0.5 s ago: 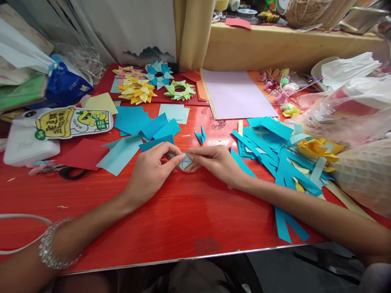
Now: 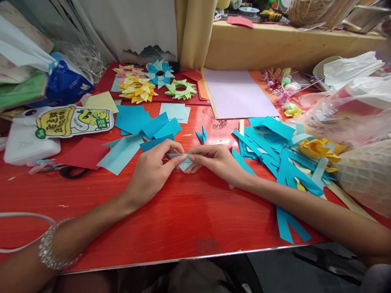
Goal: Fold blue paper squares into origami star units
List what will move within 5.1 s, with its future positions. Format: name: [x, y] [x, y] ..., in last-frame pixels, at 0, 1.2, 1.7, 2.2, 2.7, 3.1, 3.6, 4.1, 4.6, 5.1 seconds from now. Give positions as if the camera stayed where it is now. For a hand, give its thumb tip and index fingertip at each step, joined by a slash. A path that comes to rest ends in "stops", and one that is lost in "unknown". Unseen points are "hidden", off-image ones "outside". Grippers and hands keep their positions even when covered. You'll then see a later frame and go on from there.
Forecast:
light blue folded paper unit: [185, 162] [188, 152] [185, 154] [185, 159] [187, 155] [191, 153] [183, 150] [183, 151] [183, 154] [182, 156]
left hand: [187, 156]/[183, 155] [187, 154]/[184, 157] [188, 152]/[186, 158] [187, 152]/[183, 162] [186, 154]/[186, 135] [188, 161]/[198, 144] [185, 151]/[187, 141] [188, 153]/[184, 149] [186, 152]/[183, 153] [183, 149]/[182, 154]
right hand: [189, 157]/[181, 159] [191, 150]/[192, 153] [190, 153]/[193, 161] [186, 163]/[189, 172] [189, 161]/[186, 167] [190, 159]/[184, 163] [189, 156]/[182, 146] [185, 161]/[183, 162] [186, 158]/[186, 164] [186, 159]/[188, 164]

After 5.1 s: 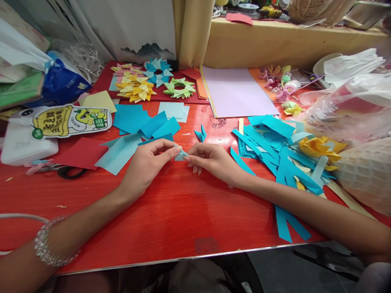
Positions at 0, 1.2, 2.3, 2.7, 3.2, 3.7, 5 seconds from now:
light blue folded paper unit: [181, 155] [185, 155] [183, 154] [188, 158] [188, 162] [186, 158] [183, 150]
left hand: [181, 148]/[181, 153] [191, 165]/[189, 149] [188, 158]/[183, 159] [182, 151]/[187, 151] [184, 154]/[187, 156] [183, 148]/[185, 157] [179, 147]/[180, 155]
right hand: [185, 158]/[187, 163] [190, 152]/[194, 163] [188, 154]/[187, 158] [190, 150]/[188, 159] [188, 156]/[185, 162] [188, 152]/[188, 160] [192, 147]/[197, 159]

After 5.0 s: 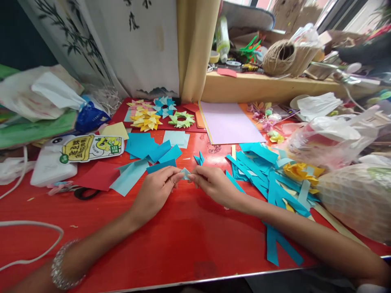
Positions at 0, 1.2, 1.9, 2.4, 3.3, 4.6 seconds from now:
light blue folded paper unit: [186, 174] [206, 156] stops
teal blue paper square: [161, 166] [183, 180] [189, 189] [193, 191] [189, 189] [188, 187]
left hand: [183, 172]/[183, 179] [186, 178]/[186, 172] [178, 188]/[190, 184] [184, 188]/[188, 186] [186, 176]/[175, 188] [184, 174]/[182, 179]
right hand: [193, 172]/[197, 182] [187, 172]/[179, 174] [191, 170]/[185, 174] [191, 174]/[187, 178] [189, 177]/[187, 170] [189, 179]/[183, 168]

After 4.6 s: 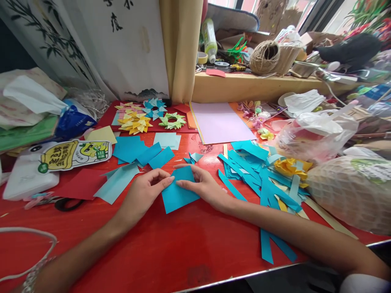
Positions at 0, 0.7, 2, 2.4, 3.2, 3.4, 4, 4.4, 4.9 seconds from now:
teal blue paper square: [180, 190] [178, 191] [175, 195] [174, 201] [177, 176] [179, 165] [182, 176] [181, 179] [180, 187]
left hand: [174, 177]/[173, 182] [174, 175]/[171, 182] [176, 177]/[176, 183] [177, 177]/[174, 186] [166, 168]/[166, 174] [170, 169]/[168, 175] [176, 176]/[174, 180] [173, 173]/[175, 178] [173, 172]/[177, 177]
right hand: [178, 182]/[173, 171] [183, 175]/[182, 171] [175, 191]/[167, 177] [173, 195]/[171, 190] [181, 174]/[181, 177] [181, 175]/[180, 166] [183, 173]/[181, 175] [185, 173]/[178, 165] [185, 173]/[177, 173]

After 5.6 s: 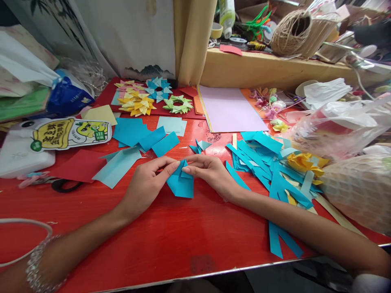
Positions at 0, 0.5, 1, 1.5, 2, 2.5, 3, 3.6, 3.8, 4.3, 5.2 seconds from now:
teal blue paper square: [181, 181] [180, 192] [183, 159] [191, 159] [190, 159] [187, 155] [182, 155] [185, 157] [187, 157] [184, 164] [186, 171]
left hand: [180, 163]/[181, 171] [185, 167]/[183, 176] [171, 154]/[169, 164] [181, 163]/[178, 167] [188, 173]/[181, 179] [186, 170]/[181, 174] [185, 170]/[176, 174] [189, 171]/[182, 173] [188, 170]/[182, 172] [180, 162]/[174, 166] [175, 159]/[180, 161]
right hand: [183, 170]/[180, 163] [180, 178]/[176, 157] [190, 157]/[189, 163] [187, 162]/[188, 166] [187, 164]/[191, 167] [184, 165]/[187, 166] [187, 162]/[190, 169] [184, 167]/[185, 172] [184, 166]/[187, 172] [188, 161]/[199, 171] [192, 158]/[186, 159]

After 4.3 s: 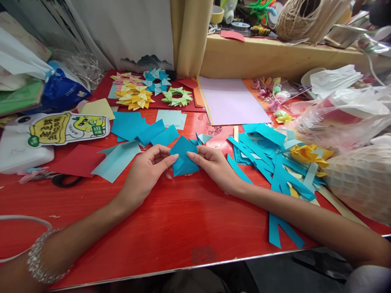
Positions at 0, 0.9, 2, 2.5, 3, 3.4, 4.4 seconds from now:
teal blue paper square: [184, 157] [186, 165] [183, 157] [183, 157] [179, 160] [176, 167] [182, 165]
left hand: [179, 156]/[174, 160] [174, 152]/[179, 154] [177, 154]/[173, 152] [179, 156]/[176, 153] [169, 151]/[178, 150] [175, 154]/[175, 148] [182, 159]/[180, 152]
right hand: [188, 154]/[200, 164] [192, 151]/[186, 152] [186, 158]/[181, 155] [190, 154]/[184, 151] [187, 158]/[182, 157] [179, 172]/[184, 173] [188, 153]/[187, 169]

